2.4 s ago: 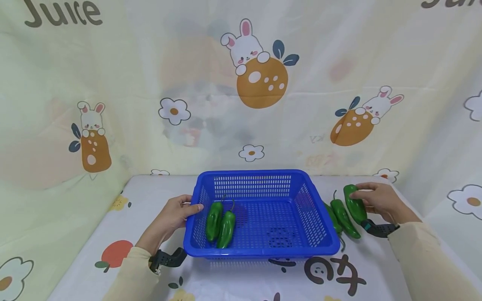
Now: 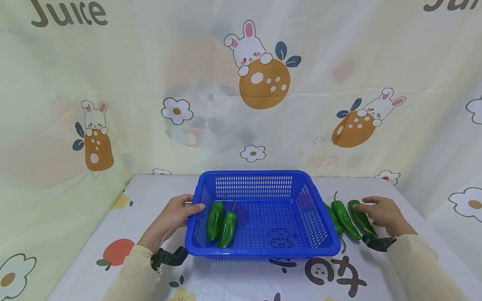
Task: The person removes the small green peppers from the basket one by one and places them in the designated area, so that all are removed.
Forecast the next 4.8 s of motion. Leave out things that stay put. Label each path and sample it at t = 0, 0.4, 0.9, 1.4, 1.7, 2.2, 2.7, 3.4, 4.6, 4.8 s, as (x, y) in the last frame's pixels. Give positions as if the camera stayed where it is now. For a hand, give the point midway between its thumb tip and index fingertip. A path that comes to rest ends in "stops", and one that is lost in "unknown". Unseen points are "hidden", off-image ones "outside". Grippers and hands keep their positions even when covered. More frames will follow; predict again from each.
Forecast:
green pepper: (227, 229) (227, 229) (227, 229) (227, 229) (227, 229) (227, 229) (227, 231) (229, 231) (237, 221) (245, 215)
right hand: (363, 202) (359, 192) (327, 173) (288, 180) (268, 187) (245, 205) (235, 217) (236, 218) (243, 204) (250, 198)

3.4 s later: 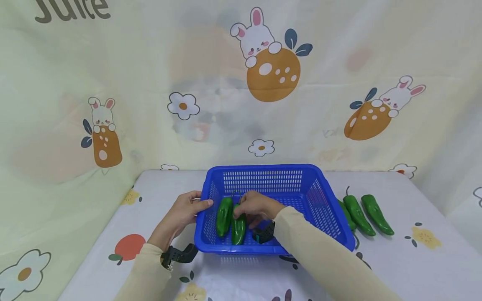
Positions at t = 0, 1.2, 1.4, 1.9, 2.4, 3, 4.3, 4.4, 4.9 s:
green pepper: (239, 227) (246, 216) (254, 211) (276, 198) (306, 195) (330, 203) (365, 239) (365, 242) (366, 257)
right hand: (245, 214) (252, 200) (259, 193) (281, 182) (308, 179) (331, 184) (365, 215) (365, 218) (364, 231)

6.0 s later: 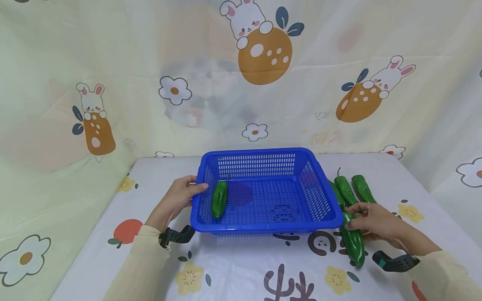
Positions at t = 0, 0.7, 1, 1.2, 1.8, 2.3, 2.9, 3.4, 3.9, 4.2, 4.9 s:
green pepper: (352, 239) (353, 240) (352, 240) (340, 228) stops
right hand: (351, 216) (352, 215) (353, 212) (355, 203) (325, 165) (272, 167) (242, 179) (234, 186) (227, 193) stops

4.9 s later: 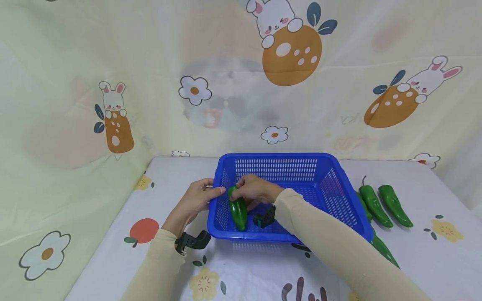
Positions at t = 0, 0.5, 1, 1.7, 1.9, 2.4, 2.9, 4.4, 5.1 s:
green pepper: (238, 208) (245, 204) (254, 204) (266, 200) (272, 199) (287, 200) (298, 201) (331, 206) (344, 209)
right hand: (241, 195) (248, 190) (256, 188) (268, 184) (274, 183) (289, 183) (298, 183) (329, 185) (341, 186)

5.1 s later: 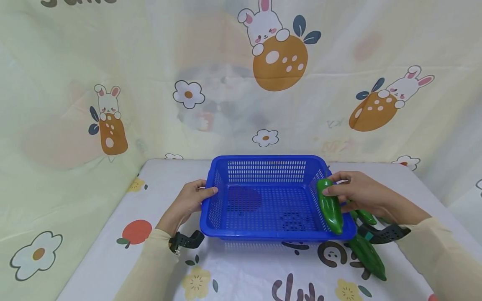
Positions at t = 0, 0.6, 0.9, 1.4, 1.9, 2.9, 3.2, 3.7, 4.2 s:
green pepper: (330, 207) (338, 209) (345, 211) (355, 215) (363, 220) (381, 240) (383, 242) (385, 247) (387, 252)
right hand: (328, 186) (337, 189) (342, 191) (352, 193) (363, 198) (376, 214) (377, 217) (379, 223) (380, 228)

